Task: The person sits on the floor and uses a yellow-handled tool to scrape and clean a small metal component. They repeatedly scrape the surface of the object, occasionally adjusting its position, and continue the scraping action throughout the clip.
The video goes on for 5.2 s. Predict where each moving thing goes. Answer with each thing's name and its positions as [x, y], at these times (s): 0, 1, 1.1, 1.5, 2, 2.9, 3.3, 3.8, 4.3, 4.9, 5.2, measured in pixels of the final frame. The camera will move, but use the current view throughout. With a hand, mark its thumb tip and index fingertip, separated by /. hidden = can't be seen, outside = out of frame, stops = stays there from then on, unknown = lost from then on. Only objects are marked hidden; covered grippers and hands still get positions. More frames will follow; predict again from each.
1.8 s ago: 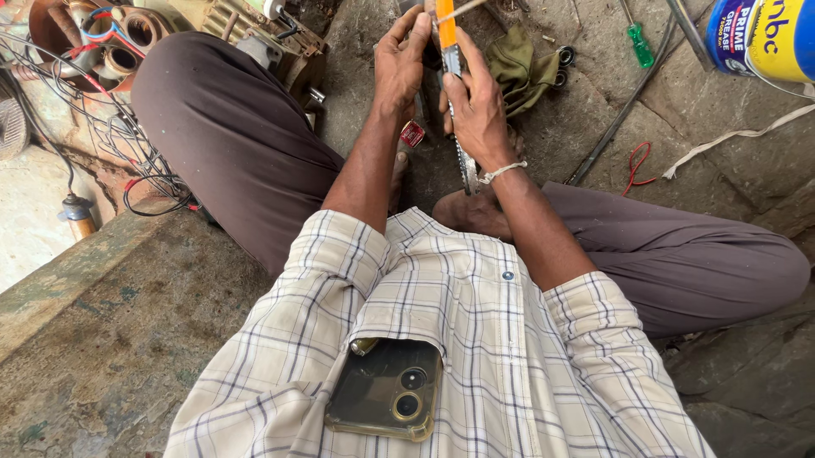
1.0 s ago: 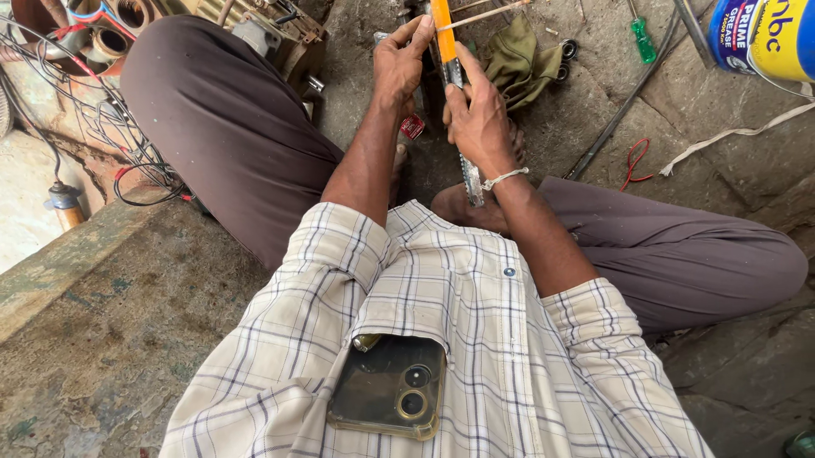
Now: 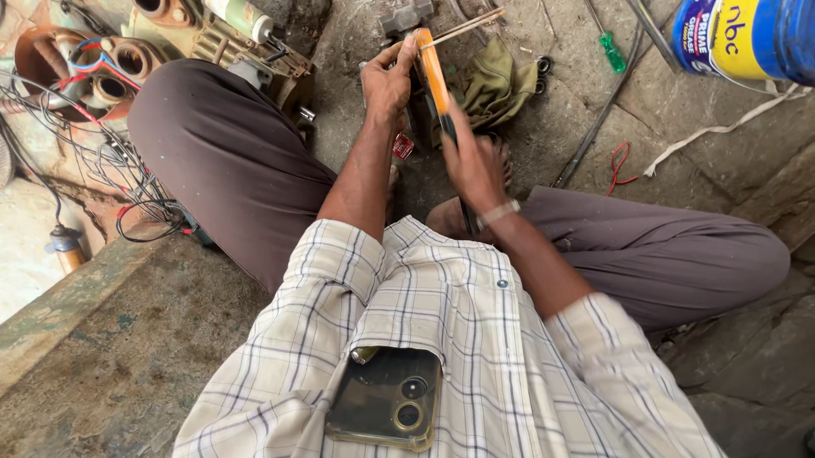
yellow and silver scraping tool: [444, 117] [472, 110] [468, 109] [463, 56] [442, 52] [448, 59] stops
round metal pump cover with long bolts: [418, 53] [438, 54] [435, 53] [435, 51] [429, 59] [432, 55] stops
left hand: [416, 36]/[412, 35] [433, 56]/[424, 50] [433, 57]/[424, 48] [439, 55]/[432, 46] [432, 53]/[423, 47] stops
right hand: [447, 130]/[458, 88] [475, 130]/[481, 83] [473, 131]/[475, 87] [475, 95]/[471, 84] [460, 78]/[455, 66] [466, 95]/[463, 73] stops

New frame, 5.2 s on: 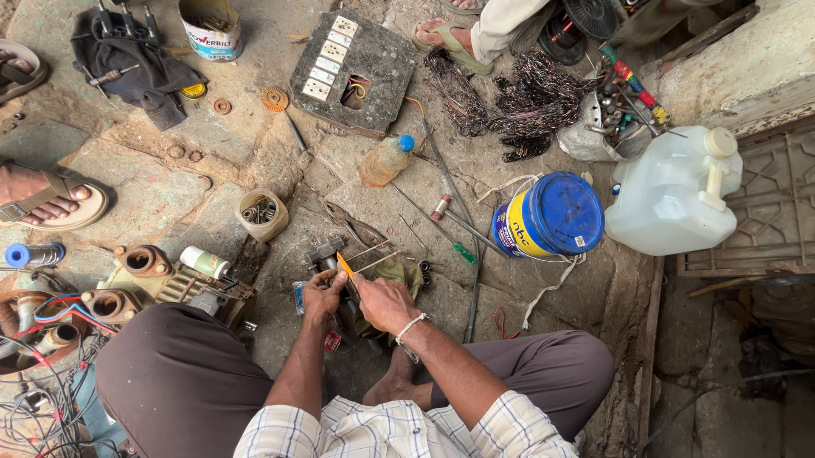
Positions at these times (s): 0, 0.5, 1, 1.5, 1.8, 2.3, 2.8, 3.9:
yellow and silver scraping tool: [350, 274] [350, 276] [349, 276] [358, 286] [362, 286] [372, 291] [376, 294] [358, 286]
left hand: [345, 274]/[336, 273] [343, 271]/[336, 270] [343, 269]/[336, 267] [351, 266]/[340, 261] [349, 271]/[339, 266] [352, 279]/[342, 275] [352, 282]/[343, 278] [360, 284]/[350, 278]

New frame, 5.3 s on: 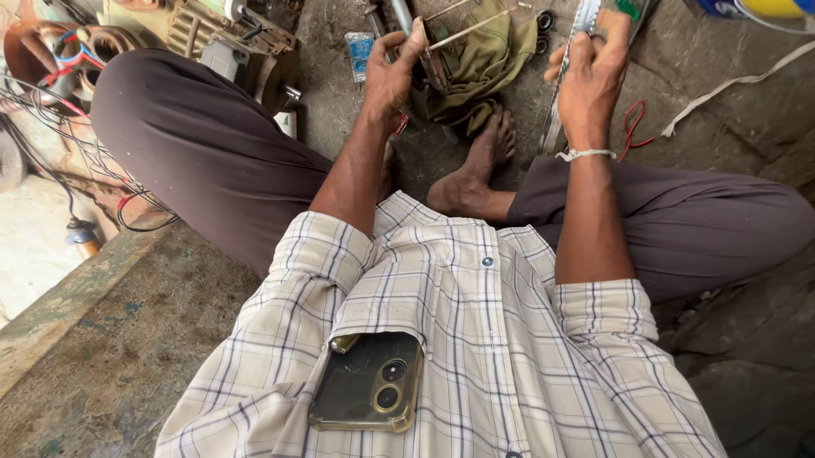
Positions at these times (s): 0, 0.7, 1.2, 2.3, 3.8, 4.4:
yellow and silver scraping tool: [581, 32] [570, 23] [548, 33] [493, 34] [427, 10] [468, 13]
round metal pump cover with long bolts: [427, 53] [420, 45] [428, 15] [443, 23] [406, 24] [413, 18]
left hand: [415, 39]/[400, 38] [426, 40]/[386, 38] [378, 20]/[410, 28] [396, 46]/[435, 48] [428, 50]/[412, 35] [429, 43]/[417, 29]
right hand: [581, 34]/[583, 20] [564, 29]/[578, 10] [534, 33]/[529, 33] [472, 37]/[480, 27] [452, 58]/[442, 7] [465, 22]/outside

